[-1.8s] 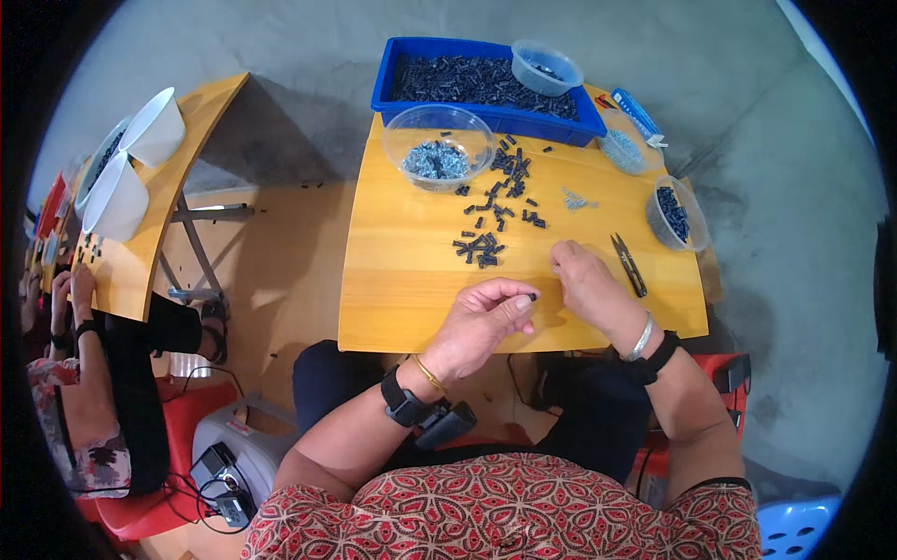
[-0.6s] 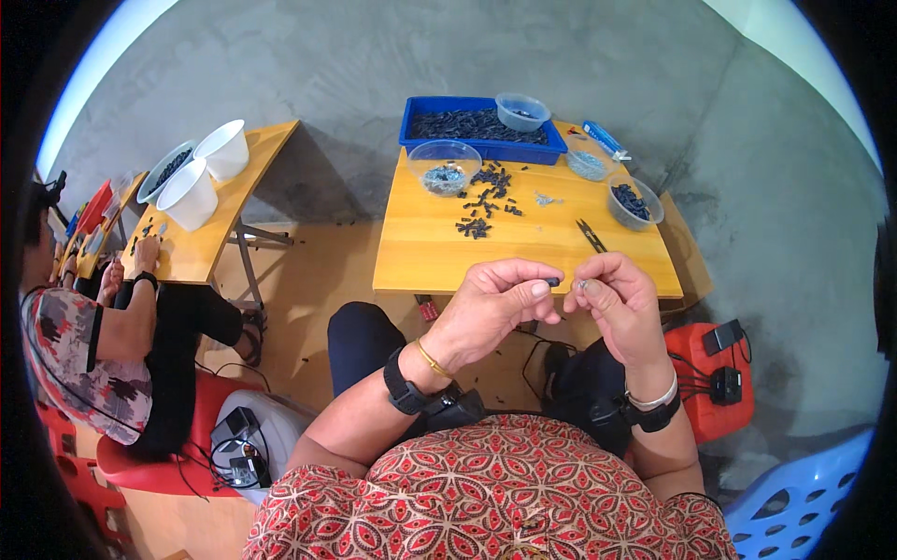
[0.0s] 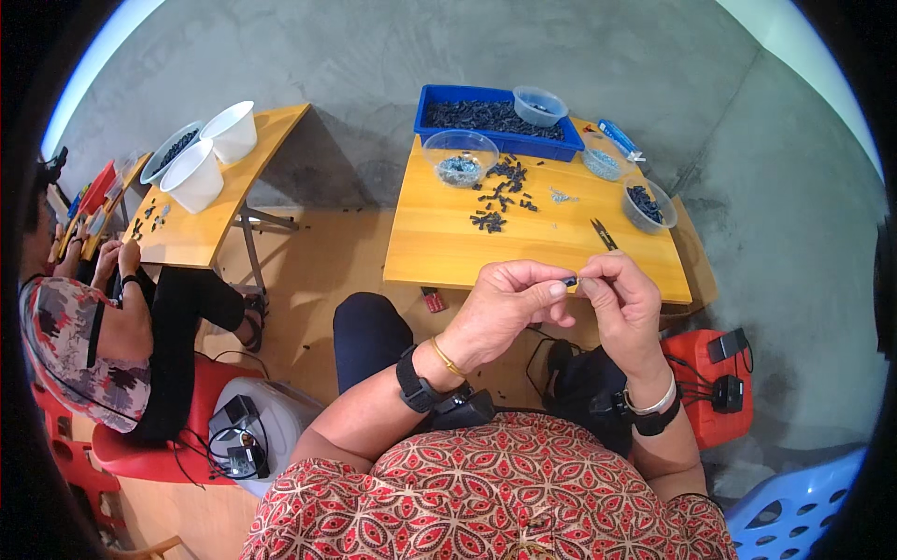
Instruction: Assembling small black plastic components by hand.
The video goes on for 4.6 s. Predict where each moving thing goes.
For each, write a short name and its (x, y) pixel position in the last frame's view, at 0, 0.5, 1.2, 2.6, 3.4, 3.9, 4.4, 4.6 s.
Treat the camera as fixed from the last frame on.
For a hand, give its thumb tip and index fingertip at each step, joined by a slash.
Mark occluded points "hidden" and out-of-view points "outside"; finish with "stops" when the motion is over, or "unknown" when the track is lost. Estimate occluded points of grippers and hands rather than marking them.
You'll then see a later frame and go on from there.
small black plastic sleeve: (569, 281) (569, 289) (549, 274) (488, 253) (562, 283) (565, 290) stops
left hand: (558, 285)/(572, 277) (560, 288)/(569, 289) (538, 275)/(548, 274) (480, 253)/(488, 252) (547, 287)/(565, 278) (552, 288)/(570, 285) stops
right hand: (587, 278)/(588, 276) (583, 289)/(583, 284) (542, 310)/(556, 250) (533, 233)/(535, 230) (598, 300)/(597, 290) (594, 291)/(594, 287) (589, 295)/(594, 290) (583, 304)/(590, 297)

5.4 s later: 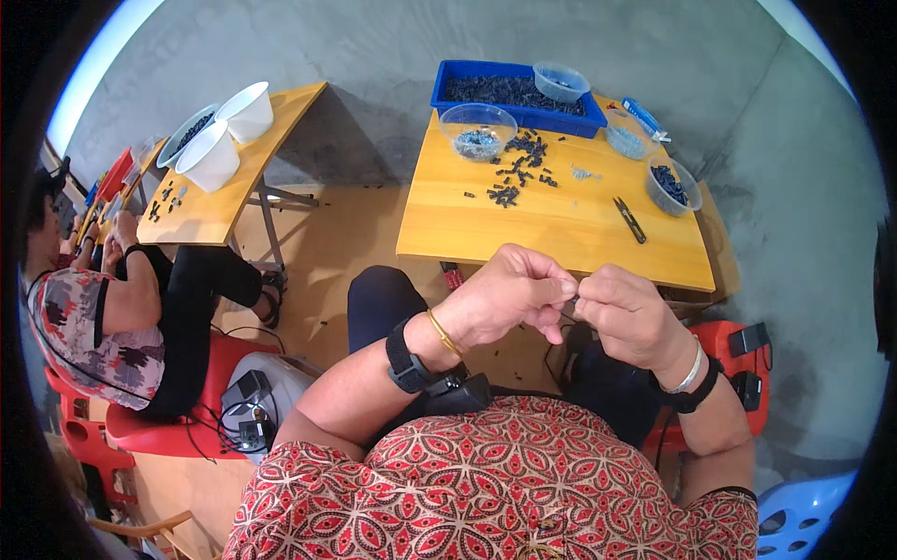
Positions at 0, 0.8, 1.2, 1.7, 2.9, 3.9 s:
small black plastic sleeve: hidden (568, 279) (552, 247) (552, 250) hidden (578, 237)
small black plastic connector: hidden (568, 285) (557, 251) (556, 250) hidden (585, 237)
left hand: (570, 283)/(576, 294) (564, 263)/(573, 267) (549, 251)/(548, 248) (549, 251)/(547, 249) (544, 258)/(544, 261) (569, 240)/(571, 246)
right hand: (587, 317)/(593, 314) (571, 286)/(577, 284) (561, 255)/(561, 253) (572, 238)/(564, 231) (554, 228)/(553, 233) (592, 239)/(590, 232)

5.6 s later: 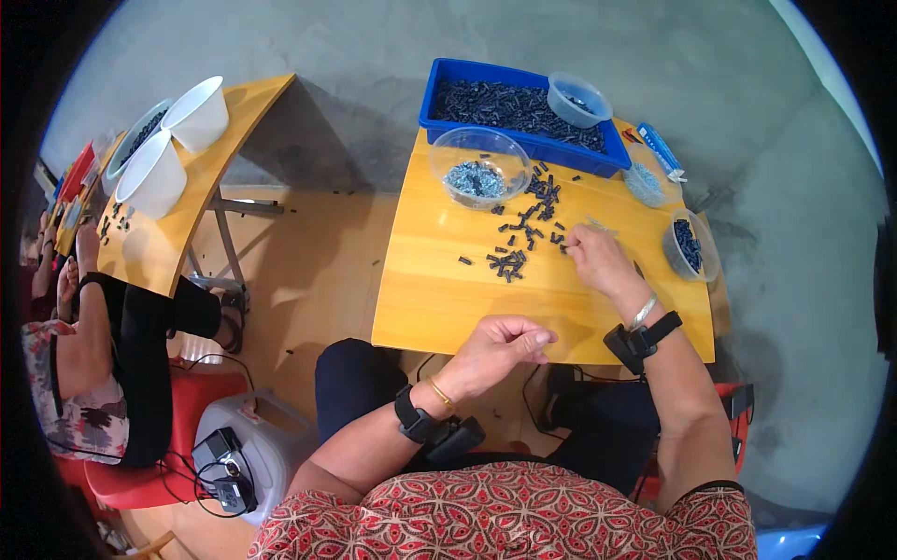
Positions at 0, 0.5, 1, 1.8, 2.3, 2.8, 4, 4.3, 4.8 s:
small black plastic sleeve: hidden hidden hidden hidden hidden hidden (546, 256) (552, 277) (563, 320)
left hand: (543, 335)/(550, 341) (542, 329)/(548, 321) (542, 335)/(552, 325) (544, 346)/(557, 336) (543, 349)/(558, 339) (543, 350)/(559, 341) (543, 348)/(559, 340) (544, 350)/(559, 342) (541, 338)/(552, 328)
right hand: (573, 251)/(576, 246) (605, 281)/(607, 273) (567, 260)/(571, 256) (561, 240)/(558, 233) (554, 227)/(539, 203) (548, 253)/(539, 227) (560, 259)/(560, 253) (552, 264)/(552, 259) (575, 318)/(573, 314)

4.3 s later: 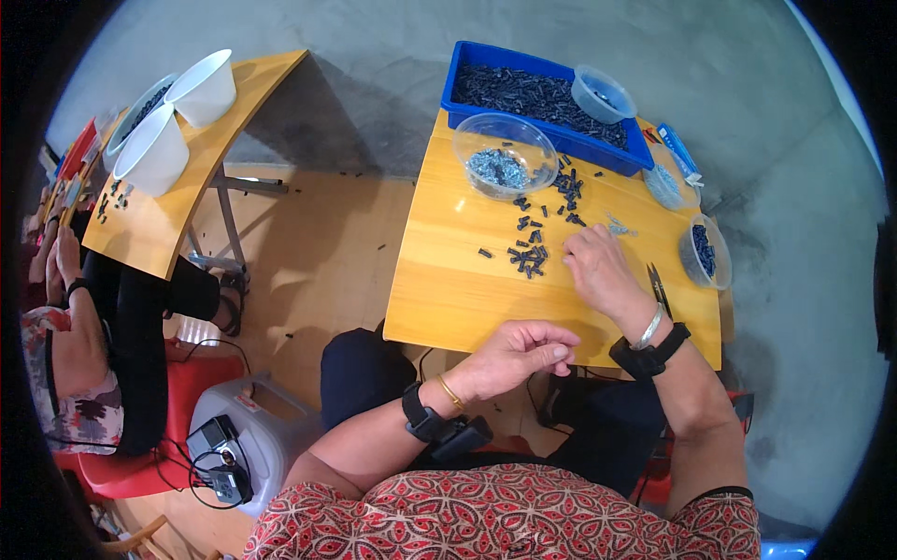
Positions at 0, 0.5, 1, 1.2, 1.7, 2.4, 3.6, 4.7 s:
small black plastic sleeve: (572, 275) (583, 321) (553, 333) (554, 335) (559, 323) (636, 451) (637, 457) (638, 468)
tiny silver-blue insert: hidden (609, 271) (609, 271) (611, 271) (632, 323) (670, 475) (672, 479) hidden
left hand: (562, 351)/(577, 343) (559, 338)/(569, 328) (547, 321)/(557, 323) (550, 322)/(558, 329) (555, 329)/(565, 324) (623, 463)/(636, 441) (624, 468)/(638, 452) (628, 479)/(650, 445)
right hand: (571, 261)/(572, 256) (595, 320)/(593, 316) (602, 301)/(603, 300) (617, 270)/(621, 267) (616, 288)/(619, 286) (684, 463)/(678, 455) (683, 469)/(680, 458) (663, 457)/(673, 459)

